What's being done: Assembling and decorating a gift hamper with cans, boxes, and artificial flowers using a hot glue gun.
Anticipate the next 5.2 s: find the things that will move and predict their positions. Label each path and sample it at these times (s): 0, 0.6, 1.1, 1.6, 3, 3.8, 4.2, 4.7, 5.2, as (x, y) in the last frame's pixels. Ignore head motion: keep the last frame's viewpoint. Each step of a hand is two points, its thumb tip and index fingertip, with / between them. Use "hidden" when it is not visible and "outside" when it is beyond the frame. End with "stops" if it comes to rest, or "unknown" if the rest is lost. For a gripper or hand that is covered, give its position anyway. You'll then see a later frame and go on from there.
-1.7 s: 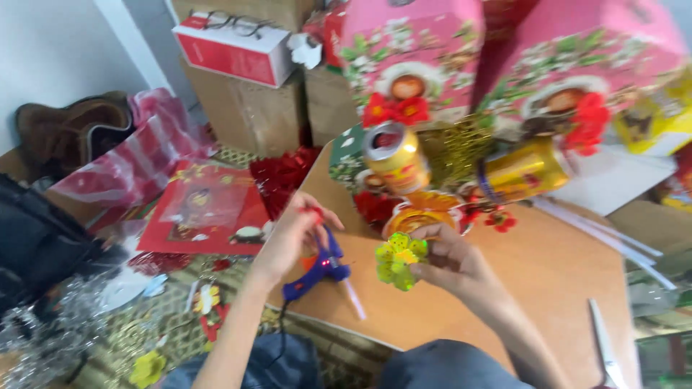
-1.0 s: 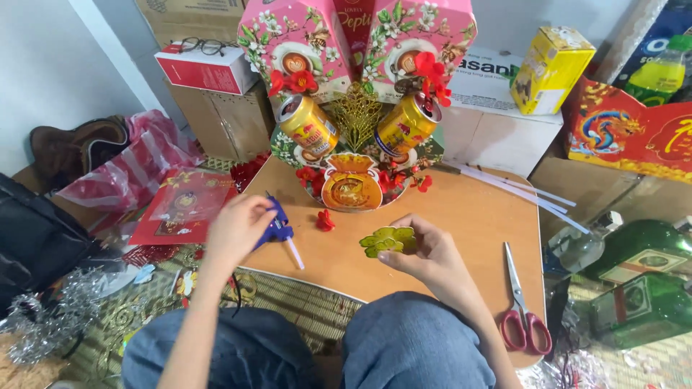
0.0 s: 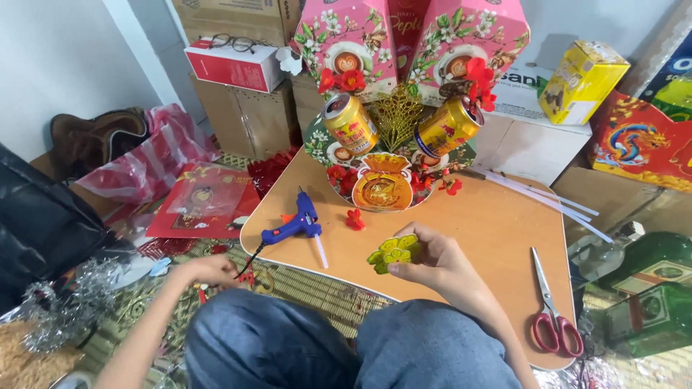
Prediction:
shiny yellow-green flower cutout: (395, 253) (406, 238) (404, 236) (390, 211) (360, 170) (361, 150) (398, 43) (389, 21) (389, 16)
left hand: (241, 285)/(229, 286) (241, 290)/(249, 274) (382, 238)/(390, 219) (388, 216)/(390, 218) (343, 177)/(349, 155) (277, 235)/(275, 214) (287, 234)/(282, 207) (288, 234)/(284, 216) (285, 238)/(278, 215)
right hand: (388, 273)/(388, 249) (404, 249)/(405, 228) (407, 227)/(408, 229) (397, 207)/(408, 199) (387, 164)/(367, 163) (365, 155)/(364, 138) (395, 64)/(397, 29) (395, 45)/(387, 2) (393, 42)/outside

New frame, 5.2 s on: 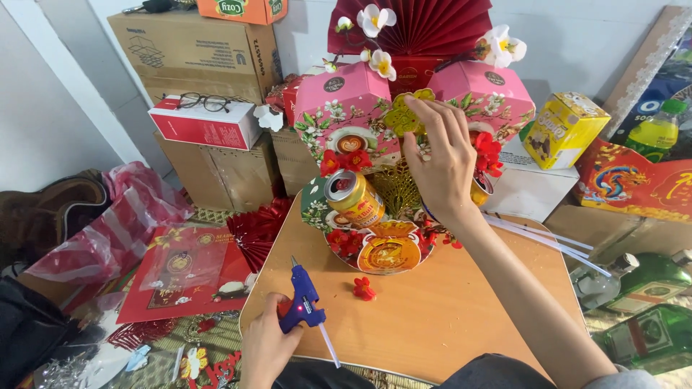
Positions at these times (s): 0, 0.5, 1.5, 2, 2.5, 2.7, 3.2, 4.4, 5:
blue hot glue gun: (302, 303) (295, 306) (298, 308) (299, 308) (297, 304) (295, 302) (271, 265) (345, 75) (350, 73)
shiny yellow-green flower cutout: (409, 113) (417, 95) (416, 72) (412, 80) stops
left hand: (296, 330)/(284, 304) (301, 330)/(285, 305) (311, 332)/(291, 306) (313, 332)/(291, 307) (304, 334)/(289, 301) (303, 330)/(289, 299) (288, 292)/(283, 263) (347, 87)/(337, 134) (355, 87)/(337, 135)
right hand: (411, 134)/(409, 99) (418, 116)/(421, 76) (415, 89)/(420, 47) (407, 99)/(410, 66) (408, 102)/(410, 71) (410, 102)/(409, 72) (408, 103)/(409, 71) (408, 102)/(416, 72) (408, 104)/(415, 73)

